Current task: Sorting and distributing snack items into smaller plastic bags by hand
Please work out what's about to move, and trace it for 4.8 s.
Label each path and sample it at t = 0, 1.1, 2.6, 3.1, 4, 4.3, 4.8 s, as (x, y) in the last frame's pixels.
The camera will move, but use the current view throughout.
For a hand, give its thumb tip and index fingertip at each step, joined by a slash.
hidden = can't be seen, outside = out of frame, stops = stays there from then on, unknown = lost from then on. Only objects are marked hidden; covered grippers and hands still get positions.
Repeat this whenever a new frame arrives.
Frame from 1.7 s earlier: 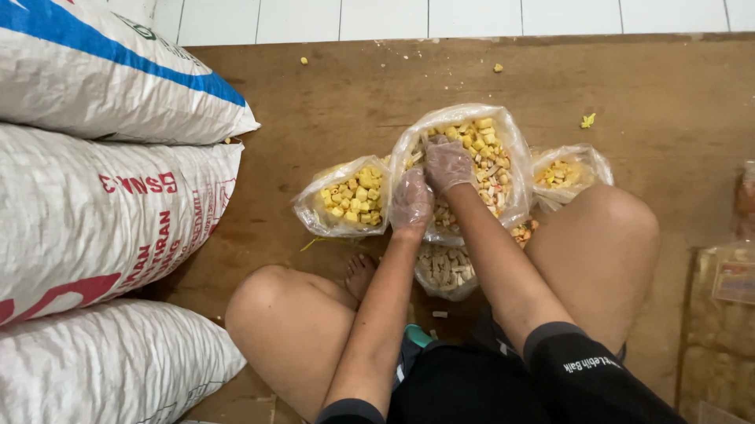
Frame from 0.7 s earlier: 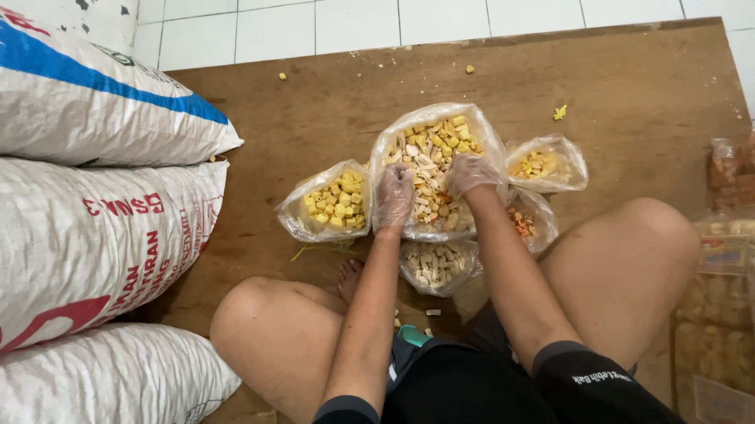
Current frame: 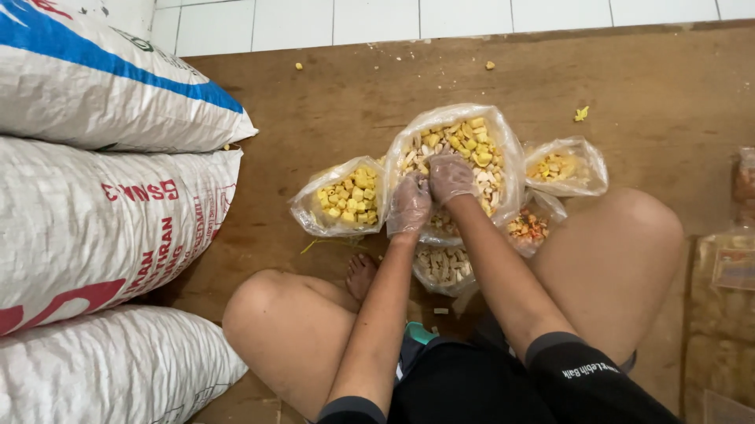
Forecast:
white snack stick: hidden (485, 166) (462, 183) hidden hidden hidden hidden
left hand: (426, 179)/(429, 178) (451, 162)/(450, 152) (427, 230)/(428, 226) (439, 194)/(437, 188) (432, 193)/(427, 192) (423, 193)/(422, 193) (434, 166)/(435, 157)
right hand: (436, 165)/(440, 167) (494, 148)/(486, 139) (463, 184)/(465, 187) (448, 237)/(449, 237) (462, 186)/(466, 186) (481, 144)/(468, 140) (479, 150)/(473, 147)

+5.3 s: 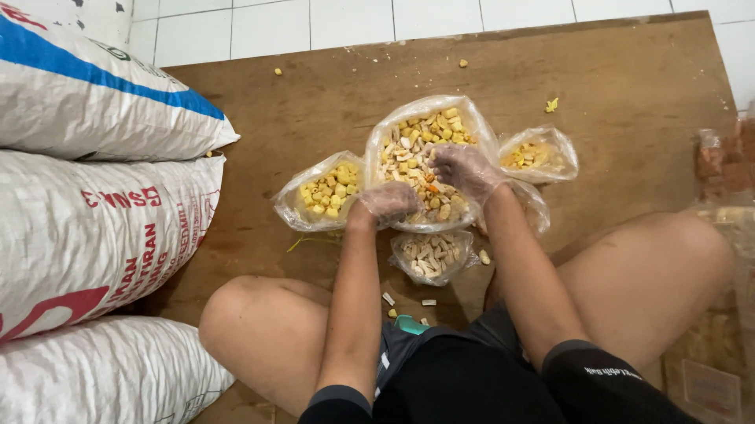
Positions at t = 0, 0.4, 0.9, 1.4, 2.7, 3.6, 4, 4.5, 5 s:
pale snack stick: hidden (404, 175) (431, 219) hidden hidden hidden hidden hidden hidden
yellow snack piece: hidden hidden hidden hidden hidden hidden (422, 157) (490, 134) hidden
left hand: (405, 207)/(409, 212) (405, 173)/(411, 167) (434, 211)/(437, 210) (421, 195)/(420, 197) (421, 190)/(420, 185) (422, 172)/(420, 171) (432, 160)/(430, 163) (441, 182)/(432, 174) (414, 187)/(410, 184)
right hand: (434, 153)/(432, 152) (433, 161)/(432, 160) (439, 159)/(435, 158) (384, 186)/(384, 170) (439, 162)/(445, 155) (431, 152)/(433, 138) (420, 164)/(424, 152) (486, 141)/(488, 140) (505, 136)/(518, 126)

